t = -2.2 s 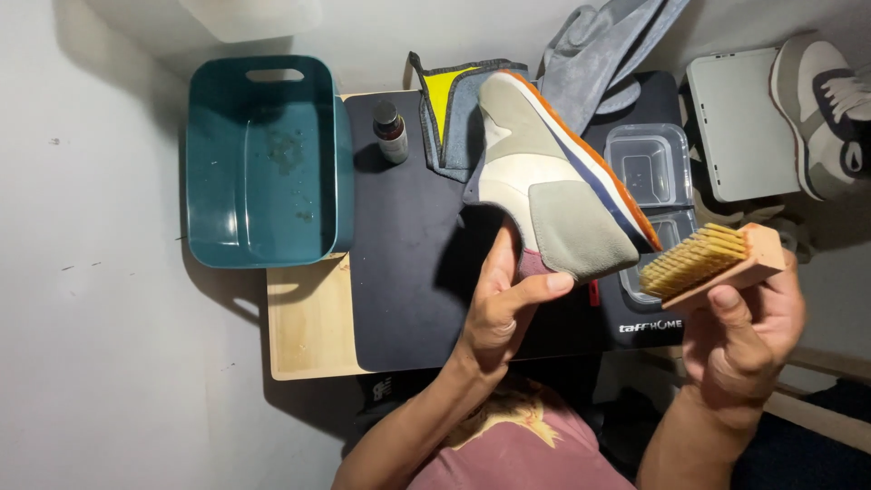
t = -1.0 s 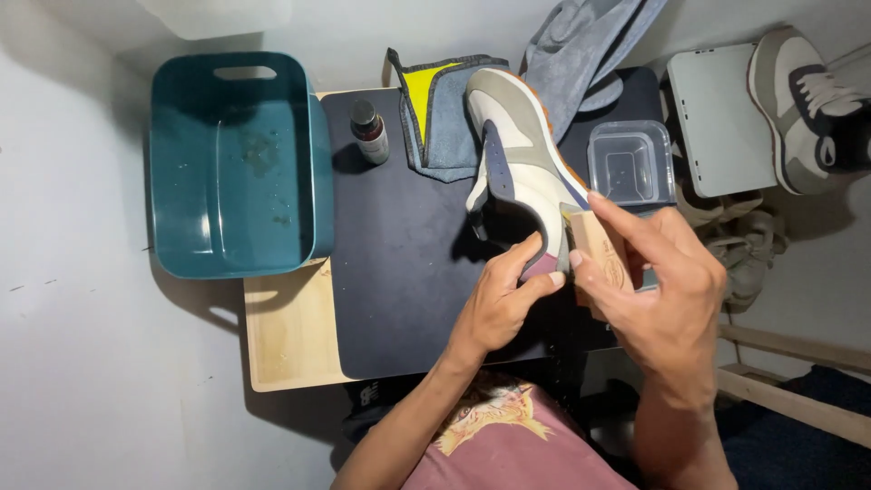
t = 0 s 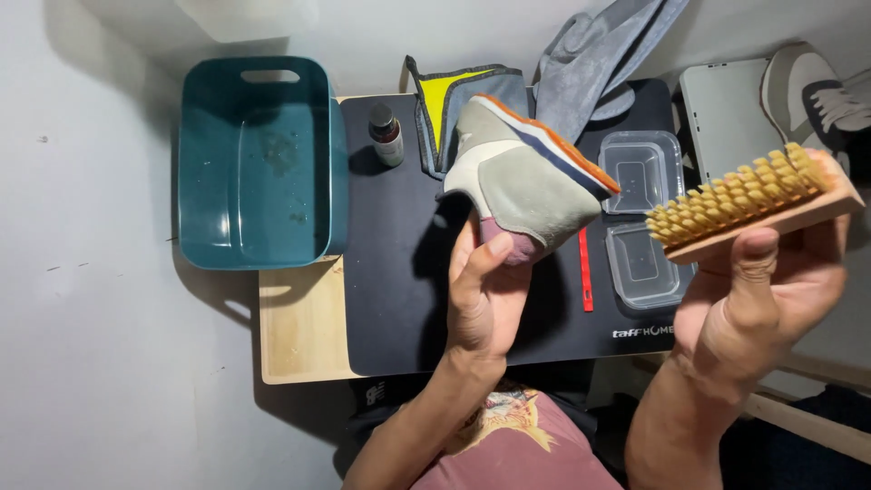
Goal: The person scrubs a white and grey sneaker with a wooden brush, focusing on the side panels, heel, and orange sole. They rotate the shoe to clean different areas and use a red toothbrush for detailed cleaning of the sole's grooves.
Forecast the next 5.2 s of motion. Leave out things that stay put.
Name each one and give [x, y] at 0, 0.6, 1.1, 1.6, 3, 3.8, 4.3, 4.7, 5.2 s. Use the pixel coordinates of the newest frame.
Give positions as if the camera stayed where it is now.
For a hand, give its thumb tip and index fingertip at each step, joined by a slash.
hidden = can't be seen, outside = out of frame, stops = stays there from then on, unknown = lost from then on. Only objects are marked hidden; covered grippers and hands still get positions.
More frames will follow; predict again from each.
white and grey sneaker with orange sole: [521, 177] [527, 185] [527, 202] [508, 191] [485, 204] [652, 237] [527, 268] [536, 276] [514, 259]
wooden brush with yellow bristles: [751, 207] [618, 252] [634, 186] [566, 278] [545, 193] [790, 180] [595, 262] [595, 235] [561, 229]
left hand: [505, 241]/[504, 176] [520, 247]/[529, 202] [508, 268]/[512, 227] [490, 259]/[582, 243] [510, 303]/[465, 186] [617, 358]/[639, 141] [547, 227]/[525, 200] [544, 241]/[528, 199] [496, 209]/[511, 179]
right hand: [756, 237]/[814, 164] [610, 328]/[618, 247] [617, 198]/[631, 193] [520, 345]/[510, 349] [558, 230]/[560, 210] outside/[849, 182] [566, 317]/[585, 284] [611, 239]/[600, 228] [574, 224]/[565, 219]

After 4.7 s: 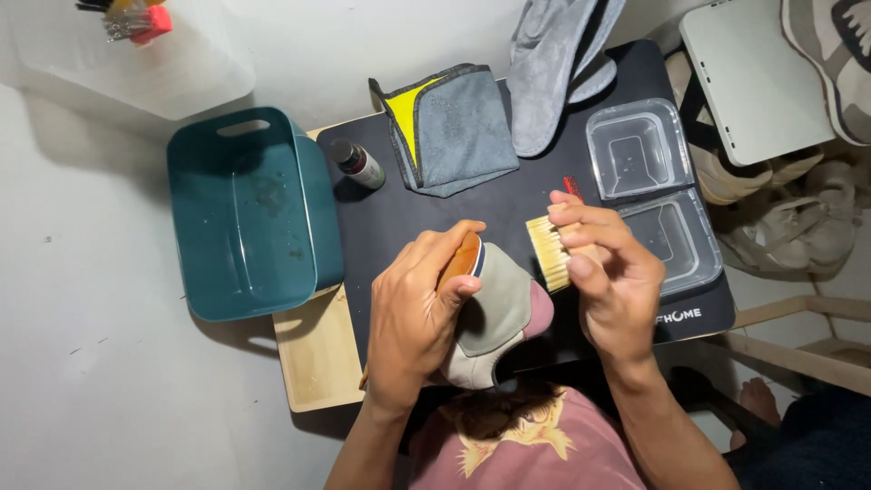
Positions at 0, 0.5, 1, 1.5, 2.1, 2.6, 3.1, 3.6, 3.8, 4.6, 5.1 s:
white and grey sneaker with orange sole: [490, 310] [453, 305] [453, 315] [460, 327] [465, 342] [470, 352] [446, 361] [461, 345] [451, 350] [472, 345] [456, 338]
wooden brush with yellow bristles: [558, 250] [530, 244] [519, 261] [511, 263] [497, 251] [499, 264] [479, 318] [512, 269] [489, 321] [502, 260] [488, 348]
left hand: [481, 282]/[482, 224] [409, 270]/[452, 213] [420, 296]/[447, 229] [454, 288]/[458, 246] [442, 299]/[471, 261] [468, 284]/[480, 258] [454, 270]/[470, 247] [434, 281]/[469, 266] [459, 280]/[480, 276] [455, 286]/[467, 266] [453, 276]/[469, 260]
right hand: [572, 255]/[565, 241] [540, 238]/[534, 231] [520, 266]/[517, 257] [496, 303]/[494, 294] [479, 281]/[502, 264] [481, 299]/[502, 280] [458, 382]/[474, 361] [514, 304]/[534, 286] [453, 389]/[477, 373] [491, 279]/[506, 264] [460, 410]/[472, 390]

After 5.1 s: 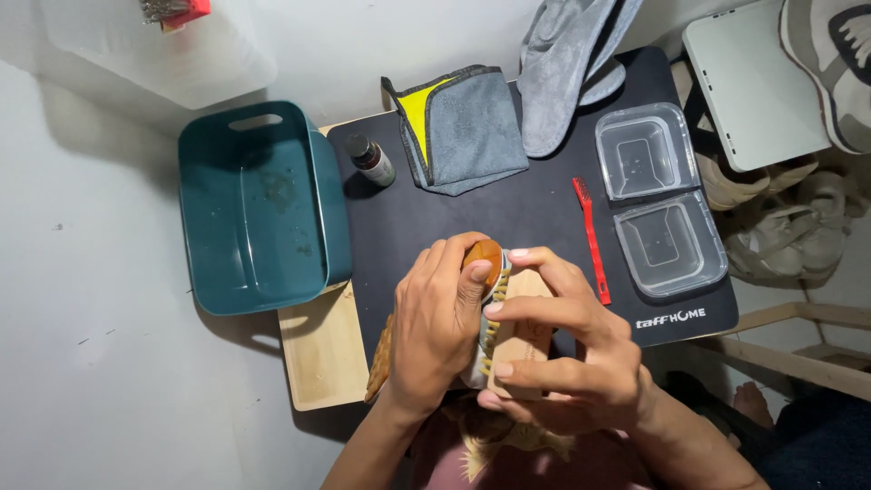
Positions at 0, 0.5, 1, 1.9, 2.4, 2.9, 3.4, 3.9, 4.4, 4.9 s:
white and grey sneaker with orange sole: [479, 327] [496, 334] [494, 337] [473, 319] [475, 313] [465, 302] [444, 308] [431, 322] [428, 342] [425, 345]
wooden brush with yellow bristles: [516, 333] [523, 249] [508, 253] [537, 311] [541, 257] [545, 233] [528, 236] [514, 235] [498, 255] [486, 273]
left hand: [482, 262]/[489, 251] [467, 287]/[469, 259] [459, 303]/[457, 271] [462, 278]/[467, 235] [483, 271]/[469, 233] [474, 221]/[472, 220] [453, 354]/[441, 225] [438, 314]/[437, 254] [455, 314]/[445, 267] [457, 314]/[435, 258]
right hand: [487, 396]/[502, 374] [540, 250]/[546, 230] [512, 241]/[514, 237] [527, 383]/[556, 341] [543, 282]/[565, 258] [532, 241]/[562, 230] [537, 230]/[547, 212] [489, 259]/[509, 248] [463, 286]/[472, 282] [443, 306]/[454, 305]

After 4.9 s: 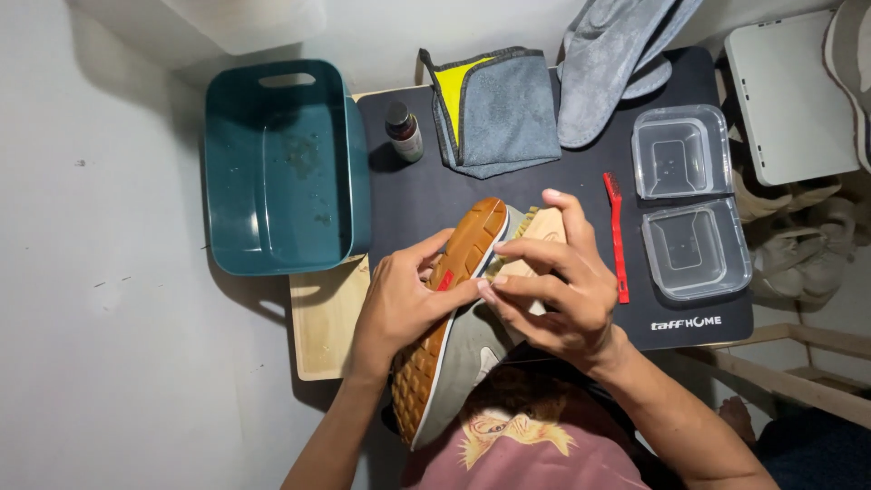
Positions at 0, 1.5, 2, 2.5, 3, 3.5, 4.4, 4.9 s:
white and grey sneaker with orange sole: [453, 324] [468, 307] [449, 305] [477, 314] [457, 322] [493, 303] [554, 328] [601, 273]
wooden brush with yellow bristles: [531, 256] [566, 203] [526, 269] [555, 182] [519, 259] [539, 199] [655, 302] [626, 374]
left hand: [492, 295]/[470, 237] [454, 280]/[447, 217] [460, 276]/[431, 210] [485, 298]/[458, 220] [479, 293]/[468, 229] [480, 327]/[457, 222] [591, 430]/[553, 258] [576, 286]/[602, 271]
right hand: [481, 285]/[494, 285] [551, 217]/[574, 202] [492, 333]/[500, 320] [515, 220]/[544, 202] [494, 313]/[509, 303] [571, 181]/[565, 174] [661, 400]/[706, 353] [614, 431]/[562, 447]

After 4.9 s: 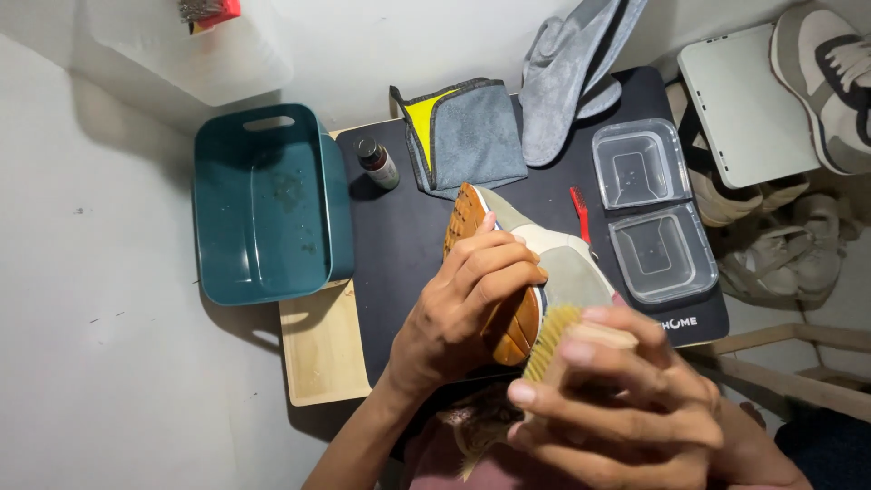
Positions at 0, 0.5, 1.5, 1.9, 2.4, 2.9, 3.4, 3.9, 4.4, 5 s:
white and grey sneaker with orange sole: [538, 272] [520, 300] [446, 327] [408, 308] [404, 294] [404, 296] [409, 286] [419, 290] [449, 264] [452, 263]
wooden brush with yellow bristles: [569, 365] [580, 227] [491, 265] [451, 280] [451, 312] [463, 222] [443, 355] [460, 239] [428, 368] [433, 327]
left hand: [518, 286]/[538, 271] [521, 334]/[480, 290] [453, 437]/[389, 297] [424, 408]/[365, 323] [413, 385]/[372, 303] [397, 373]/[366, 296] [407, 361]/[374, 287] [419, 362]/[372, 289] [415, 337]/[404, 299] [401, 296]/[452, 275]
right hand: [562, 420]/[511, 437] [556, 271]/[571, 220] [464, 309]/[497, 284] [450, 301]/[474, 278] [445, 374]/[471, 344] [441, 256]/[458, 238] [436, 450]/[436, 427] [469, 250]/[444, 222] [408, 453]/[401, 398] [414, 422]/[402, 394]

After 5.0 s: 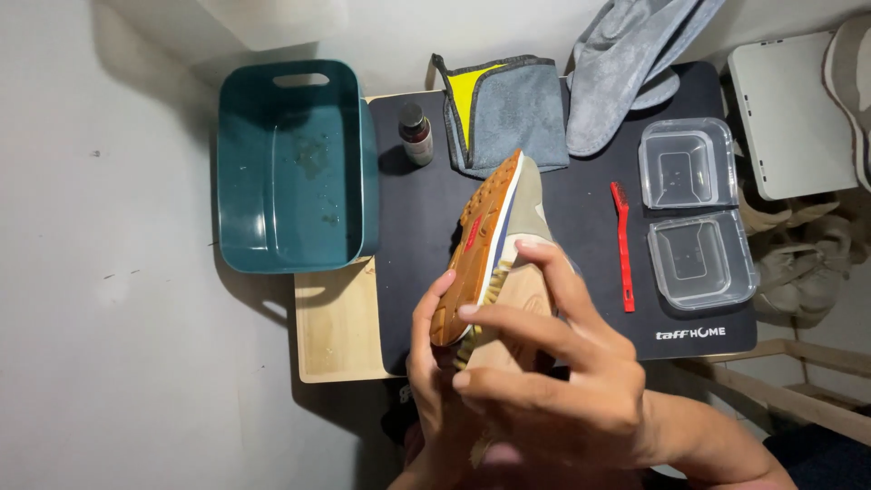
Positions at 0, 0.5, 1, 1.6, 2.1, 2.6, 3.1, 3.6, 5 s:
white and grey sneaker with orange sole: [498, 248] [488, 265] [493, 249] [489, 273] [476, 244] [488, 238] [495, 272] [594, 253] [518, 267]
wooden brush with yellow bristles: [506, 316] [545, 238] [502, 347] [545, 169] [480, 316] [468, 320] [530, 195] [603, 151] [570, 307]
left hand: [443, 278]/[494, 261] [508, 343]/[446, 275] [484, 349]/[445, 278] [485, 362]/[433, 286] [460, 353]/[417, 288] [449, 327]/[432, 283] [514, 394]/[442, 274] [576, 259]/[602, 228] [546, 276]/[524, 203]
right hand: [487, 418]/[465, 385] [522, 277]/[521, 263] [482, 421]/[469, 402] [518, 176]/[521, 168] [469, 392]/[454, 372] [449, 404]/[438, 384] [513, 220]/[526, 203] [625, 153]/[637, 137] [543, 359]/[547, 335]

